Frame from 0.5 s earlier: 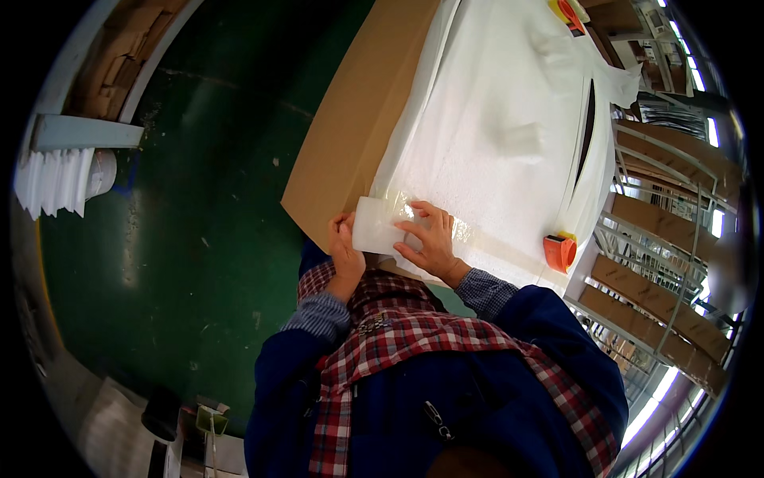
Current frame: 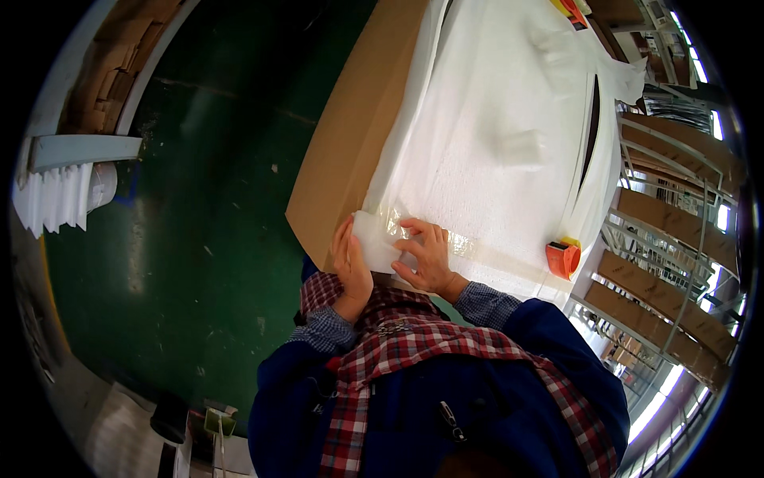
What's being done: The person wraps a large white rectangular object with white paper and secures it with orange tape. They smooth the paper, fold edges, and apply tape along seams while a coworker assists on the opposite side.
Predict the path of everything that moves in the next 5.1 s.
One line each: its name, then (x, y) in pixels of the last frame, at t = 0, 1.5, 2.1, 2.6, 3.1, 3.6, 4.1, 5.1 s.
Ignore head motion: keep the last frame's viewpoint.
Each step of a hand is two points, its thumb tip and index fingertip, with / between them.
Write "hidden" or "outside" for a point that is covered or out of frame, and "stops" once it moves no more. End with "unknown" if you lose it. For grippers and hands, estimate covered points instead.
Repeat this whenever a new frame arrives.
left hand: (355, 238)/(354, 220) (379, 244)/(352, 220) (386, 264)/(358, 221) (398, 242)/(367, 209) (337, 239)/(349, 217) (358, 238)/(359, 212) (305, 230)/(318, 206) (349, 209)/(334, 188)
right hand: (394, 265)/(396, 243) (398, 260)/(386, 233) (383, 222)/(372, 203) (376, 230)/(366, 206) (392, 247)/(381, 197) (393, 250)/(377, 202) (393, 248)/(380, 209) (494, 145)/(537, 141)

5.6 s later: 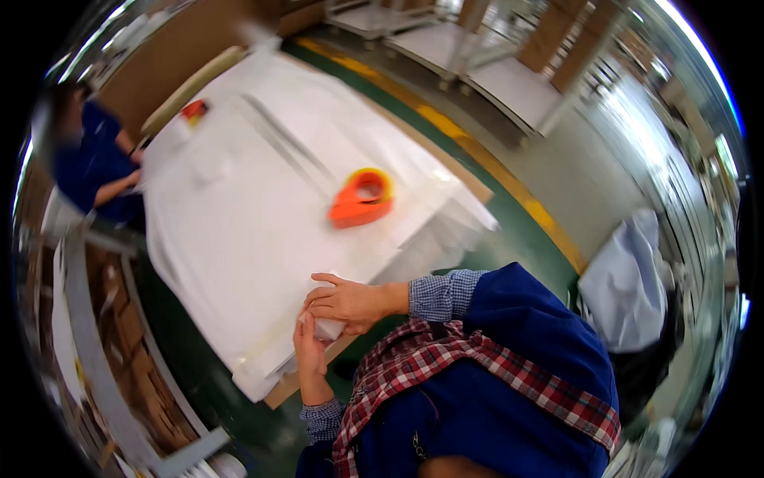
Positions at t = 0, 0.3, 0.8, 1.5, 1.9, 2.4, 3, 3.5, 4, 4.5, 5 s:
white foam corner protector: (326, 320) (410, 274) (445, 279) (434, 205) (448, 194) (461, 190) (458, 195) (459, 199) (451, 201) (449, 200) (452, 191)
left hand: (305, 319)/(304, 307) (377, 279)/(383, 274) (430, 263)/(440, 263) (416, 209)/(422, 203) (434, 204)/(429, 202) (446, 193)/(437, 196) (473, 200)/(456, 183) (468, 209)/(459, 189) (453, 218)/(432, 191) (441, 213)/(428, 193) (449, 212)/(437, 194)
right hand: (348, 331)/(313, 318) (420, 294)/(408, 254) (462, 220)/(456, 216) (456, 160)/(445, 173) (475, 197)/(443, 178) (471, 196)/(450, 193) (460, 215)/(438, 209) (462, 188)/(448, 196) (452, 199)/(445, 211) (451, 203)/(445, 215) (448, 202)/(443, 209)

